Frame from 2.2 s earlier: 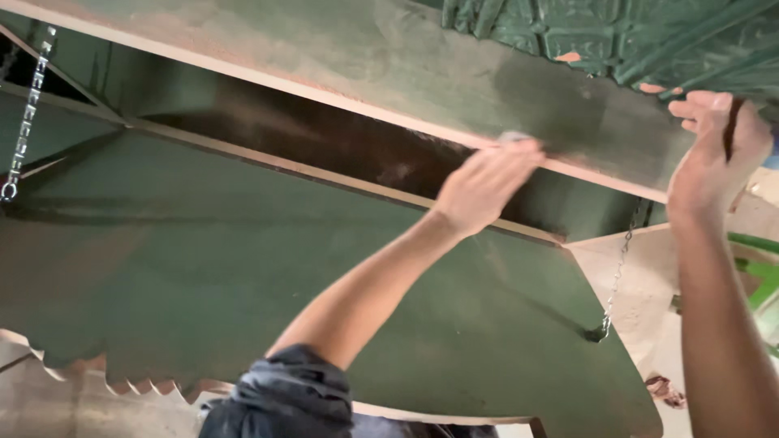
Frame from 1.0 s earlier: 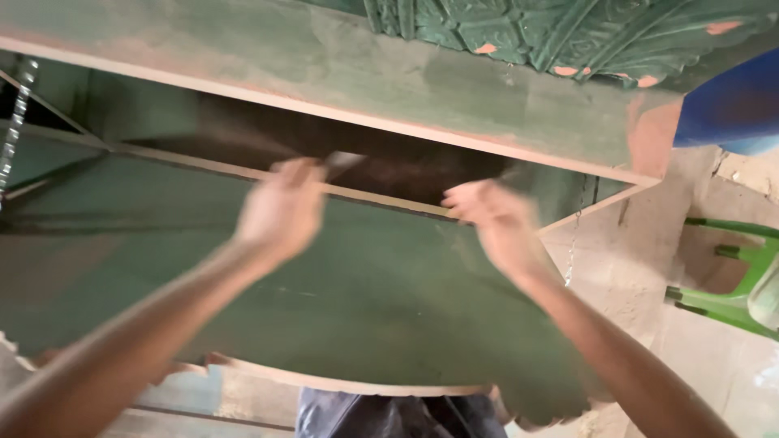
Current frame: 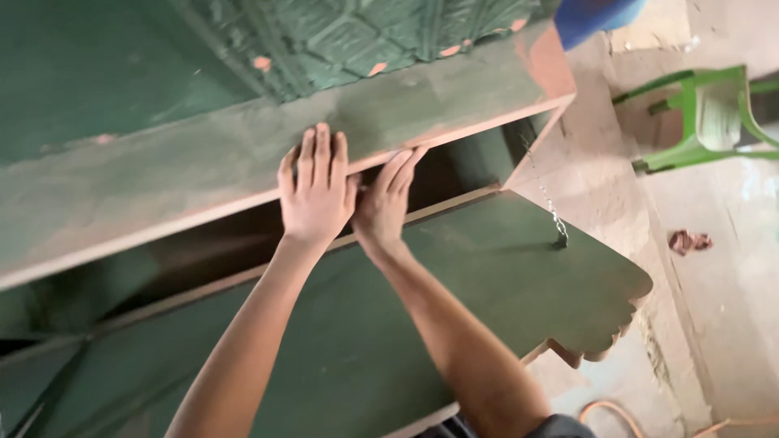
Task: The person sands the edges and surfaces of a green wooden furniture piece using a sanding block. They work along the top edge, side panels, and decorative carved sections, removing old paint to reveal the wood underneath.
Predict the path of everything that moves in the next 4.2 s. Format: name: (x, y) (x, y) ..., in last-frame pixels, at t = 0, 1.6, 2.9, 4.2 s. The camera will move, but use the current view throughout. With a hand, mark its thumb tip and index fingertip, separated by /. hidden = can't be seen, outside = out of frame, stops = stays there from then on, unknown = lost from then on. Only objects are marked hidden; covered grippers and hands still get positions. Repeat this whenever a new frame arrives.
small gray sanding block: (399, 158) (305, 174) (458, 111) (497, 109)
left hand: (346, 171)/(335, 132) (297, 182)/(279, 132) (390, 153)/(393, 100) (401, 157)/(404, 100)
right hand: (361, 172)/(406, 146) (293, 203)/(293, 172) (459, 123)/(454, 127) (440, 129)/(507, 114)

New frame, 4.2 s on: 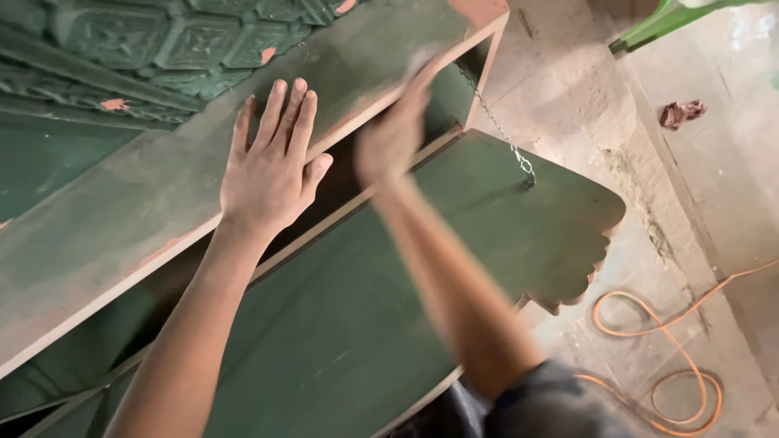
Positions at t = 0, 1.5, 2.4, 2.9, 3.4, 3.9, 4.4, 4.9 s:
small gray sanding block: (421, 66) (374, 120) (415, 71) (423, 66) (408, 77) (423, 56) (478, 40) (459, 63)
left hand: (328, 156)/(309, 93) (344, 133)/(334, 72) (347, 122)/(337, 60) (376, 112)/(381, 51) (385, 105)/(392, 42) (385, 105)/(391, 42) (388, 108)/(397, 45) (389, 104)/(398, 43)
right hand: (365, 106)/(434, 67) (355, 142)/(388, 98) (387, 114)/(435, 52) (387, 93)/(460, 54) (379, 113)/(443, 56) (399, 108)/(458, 37) (452, 78)/(523, 17) (435, 85)/(496, 43)

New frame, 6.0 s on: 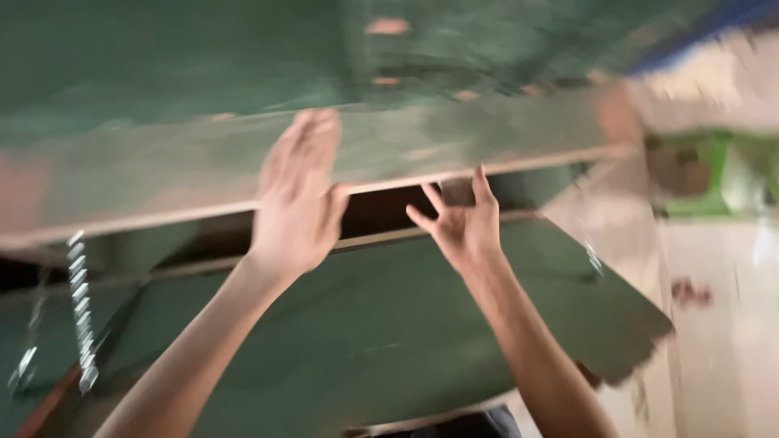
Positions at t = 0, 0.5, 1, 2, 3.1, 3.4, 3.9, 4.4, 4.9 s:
small gray sanding block: (456, 191) (144, 250) (66, 215) hidden hidden hidden (484, 179) (435, 179) (208, 209)
left hand: (338, 185)/(326, 127) outside outside (145, 350)/(80, 319) (345, 239)/(325, 194) (268, 225)/(263, 228) (393, 216)/(387, 222) (345, 276)/(347, 261) (244, 359)/(255, 326)
right hand: (475, 173)/(452, 164) (132, 222)/(122, 226) (103, 270)/(79, 216) (308, 218)/(265, 177) (623, 175)/(646, 132) (670, 181)/(700, 147) (513, 174)/(489, 159) (466, 175)/(432, 171) (250, 197)/(189, 197)

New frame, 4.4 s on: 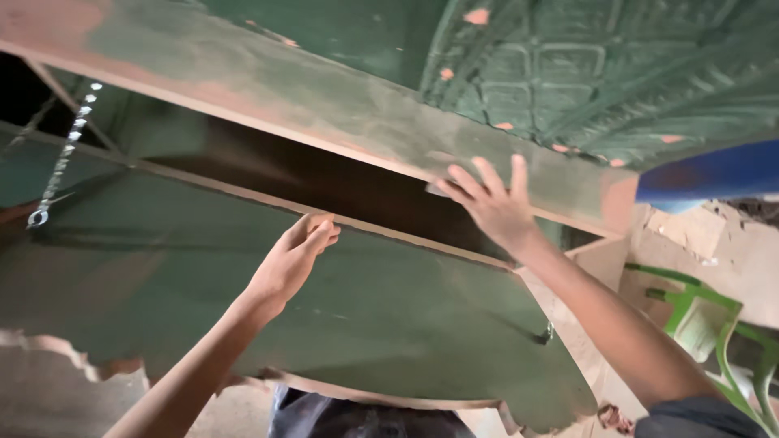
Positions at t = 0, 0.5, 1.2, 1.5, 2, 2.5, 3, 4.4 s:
small gray sanding block: (439, 186) (232, 115) (177, 95) (293, 168) (436, 259) (419, 261) (351, 256) hidden
left hand: (326, 226)/(332, 219) (207, 245)/(228, 227) (144, 266)/(161, 234) (270, 337)/(257, 314) (229, 389)/(212, 374) (187, 373)/(169, 366) (176, 365)/(161, 362) (52, 243)/(17, 217)
right hand: (467, 196)/(441, 176) (274, 124)/(221, 96) (219, 109)/(177, 70) (438, 185)/(429, 150) (455, 282)/(443, 249) (436, 279)/(420, 251) (364, 270)/(347, 247) (153, 165)/(108, 156)

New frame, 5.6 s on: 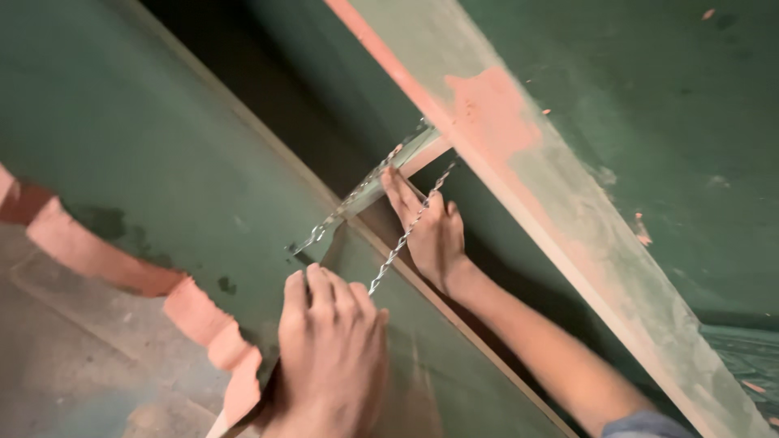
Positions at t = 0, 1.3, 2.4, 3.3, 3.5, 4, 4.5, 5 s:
small gray sanding block: (394, 178) (404, 182) (436, 165) (556, 338) (565, 338) (460, 160) (425, 94) (396, 63)
left hand: (380, 315)/(338, 297) (387, 320)/(348, 304) (386, 312)/(348, 306) (411, 432)/(396, 418) (409, 434)/(391, 425) (397, 271)/(369, 227) (204, 111)/(229, 36) (348, 38)/outside
right hand: (405, 222)/(391, 180) (408, 217)/(396, 181) (441, 200)/(423, 156) (555, 366)/(557, 326) (550, 367)/(566, 329) (455, 161)/(473, 174) (408, 97)/(443, 98) (388, 75)/(420, 54)

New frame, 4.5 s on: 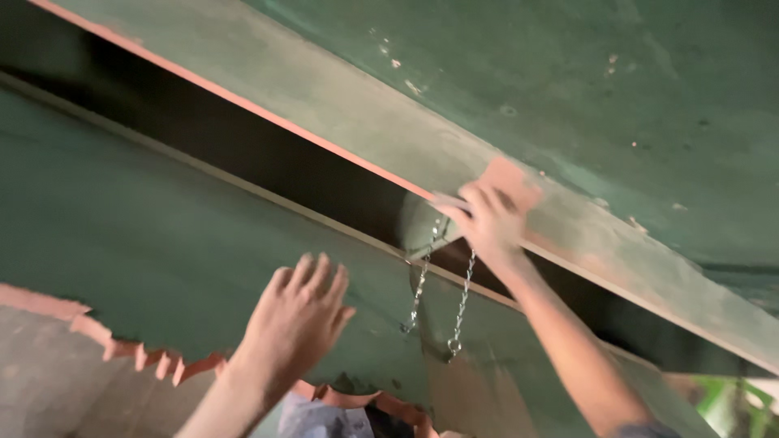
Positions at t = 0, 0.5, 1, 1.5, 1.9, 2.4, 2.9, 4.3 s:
small gray sanding block: (452, 201) (424, 183) (446, 198) (448, 191) (467, 238) (397, 172) (425, 189) (435, 187)
left hand: (351, 305)/(343, 254) (388, 182)/(412, 130) (391, 181)/(414, 135) (387, 183)/(411, 132) (468, 242)/(460, 240) (390, 183)/(393, 172) (420, 192)/(433, 180) (429, 195)/(433, 185)
right hand: (440, 206)/(465, 201) (421, 192)/(440, 174) (439, 208)/(463, 187) (443, 202)/(452, 196) (466, 260)/(461, 269) (442, 314)/(453, 308) (387, 330)/(394, 331) (393, 351)/(420, 326)

